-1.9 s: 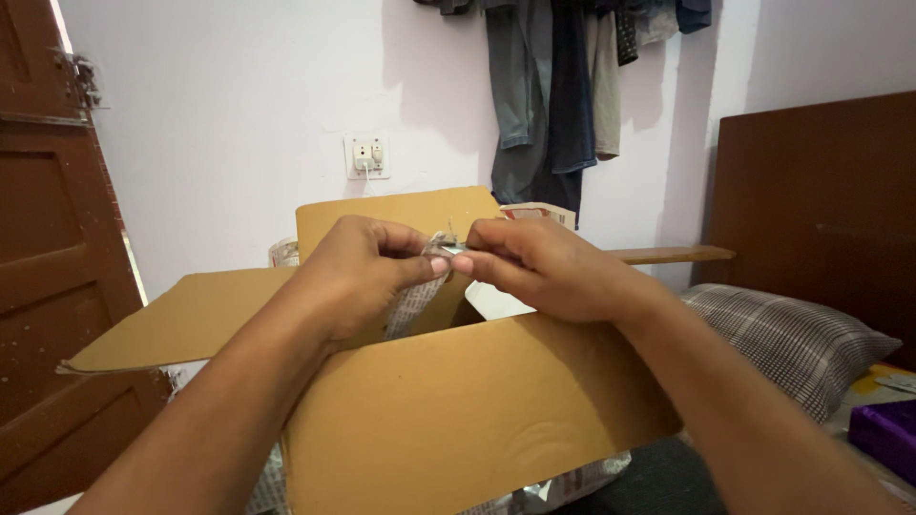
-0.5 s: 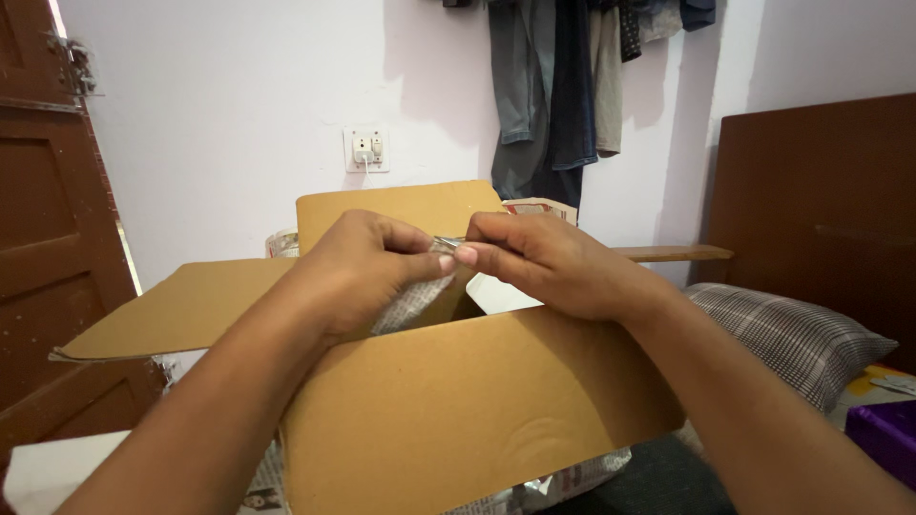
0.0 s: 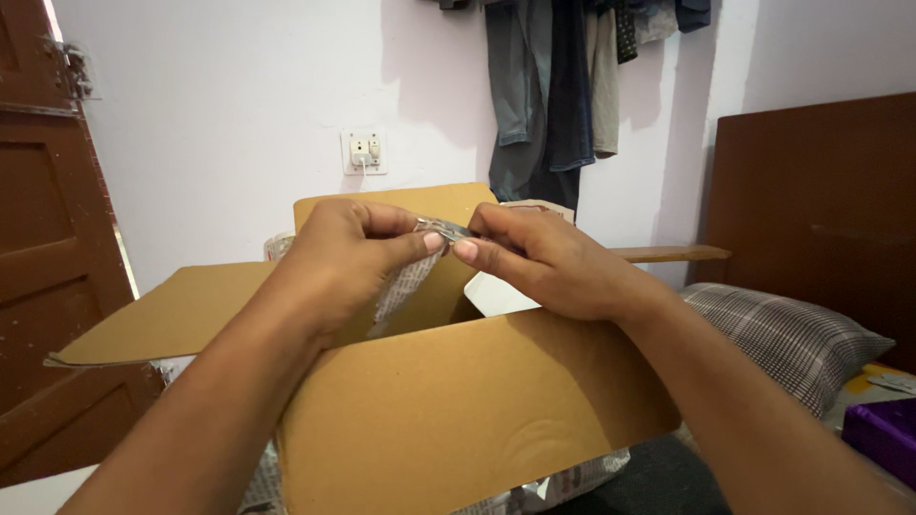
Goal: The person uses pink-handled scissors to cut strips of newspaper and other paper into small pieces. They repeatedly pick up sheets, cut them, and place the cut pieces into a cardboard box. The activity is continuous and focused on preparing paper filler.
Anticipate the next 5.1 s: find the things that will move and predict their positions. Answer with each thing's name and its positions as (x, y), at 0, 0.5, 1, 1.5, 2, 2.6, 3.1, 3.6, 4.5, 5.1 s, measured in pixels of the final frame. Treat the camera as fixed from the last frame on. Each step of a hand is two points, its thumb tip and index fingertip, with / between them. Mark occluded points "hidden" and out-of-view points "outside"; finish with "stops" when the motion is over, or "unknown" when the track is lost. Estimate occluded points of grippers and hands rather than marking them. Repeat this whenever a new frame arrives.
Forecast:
pink-handled scissors: (461, 233) (459, 235) (454, 239) (454, 245) (457, 242) (450, 247) (450, 250) (444, 252) (467, 228) (460, 236)
folded newspaper strip: (408, 276) (416, 283) (414, 287) (410, 288) (409, 286) (417, 295) (415, 297) (413, 297) (400, 267) (407, 277)
left hand: (436, 240)/(441, 246) (443, 252)/(444, 249) (445, 254)/(442, 264) (442, 258)/(438, 267) (437, 255)/(435, 264) (450, 267)/(439, 255) (449, 269)/(434, 266) (444, 272)/(437, 267) (426, 230)/(417, 223) (437, 248)/(426, 237)
right hand: (462, 249)/(483, 259) (462, 249)/(482, 263) (461, 253)/(485, 265) (453, 260)/(481, 267) (458, 259)/(485, 262) (454, 266)/(472, 275) (453, 262)/(471, 277) (451, 262)/(476, 278) (473, 244)/(476, 251) (465, 246)/(473, 269)

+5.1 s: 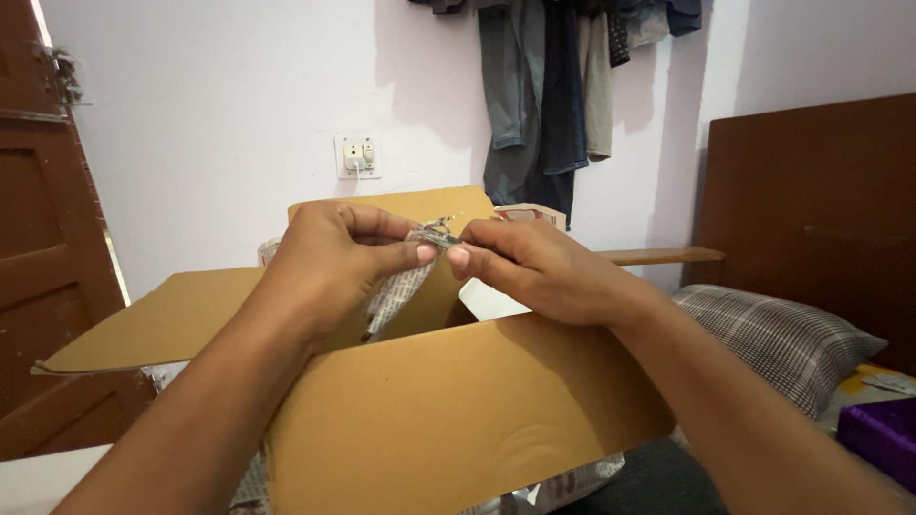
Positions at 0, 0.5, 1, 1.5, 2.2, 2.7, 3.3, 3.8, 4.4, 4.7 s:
pink-handled scissors: (452, 242) (455, 242) (449, 249) (448, 249) (443, 258) (456, 243) (451, 249) stops
folded newspaper strip: (399, 283) (404, 290) (401, 294) (397, 293) (403, 303) (386, 284) (393, 296) (395, 297) stops
left hand: (429, 254)/(418, 243) (442, 267)/(440, 261) (437, 277)/(436, 273) (434, 273)/(431, 270) (450, 285)/(441, 288) (420, 257)/(414, 257) (433, 275)/(437, 272) stops
right hand: (458, 252)/(465, 275) (456, 254)/(476, 272) (456, 262)/(476, 282) (456, 255)/(472, 284) (454, 263)/(465, 290) (459, 255)/(485, 275) (453, 262)/(477, 278) (454, 263)/(476, 283) stops

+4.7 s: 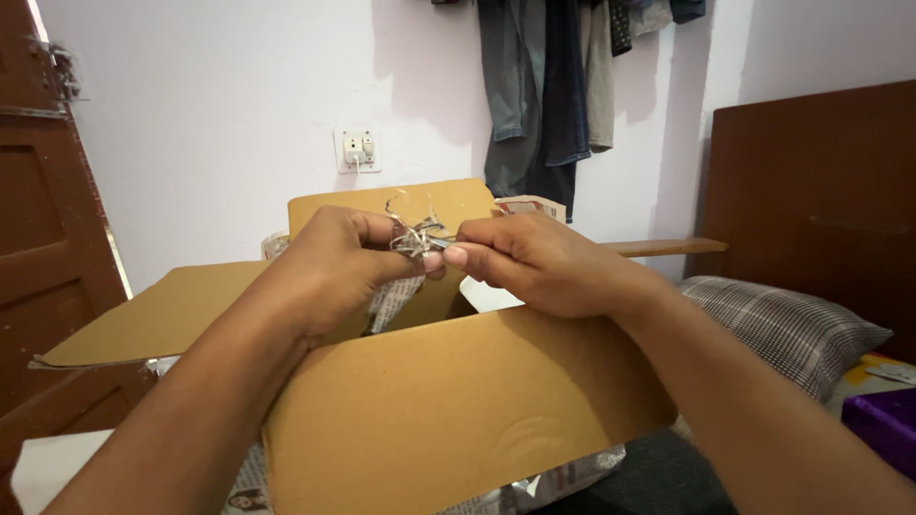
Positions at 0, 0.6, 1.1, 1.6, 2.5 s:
left hand: (434, 267)/(436, 264) (434, 271)/(435, 270) (427, 272)/(420, 264) (431, 246)/(431, 246) (432, 255)/(434, 257)

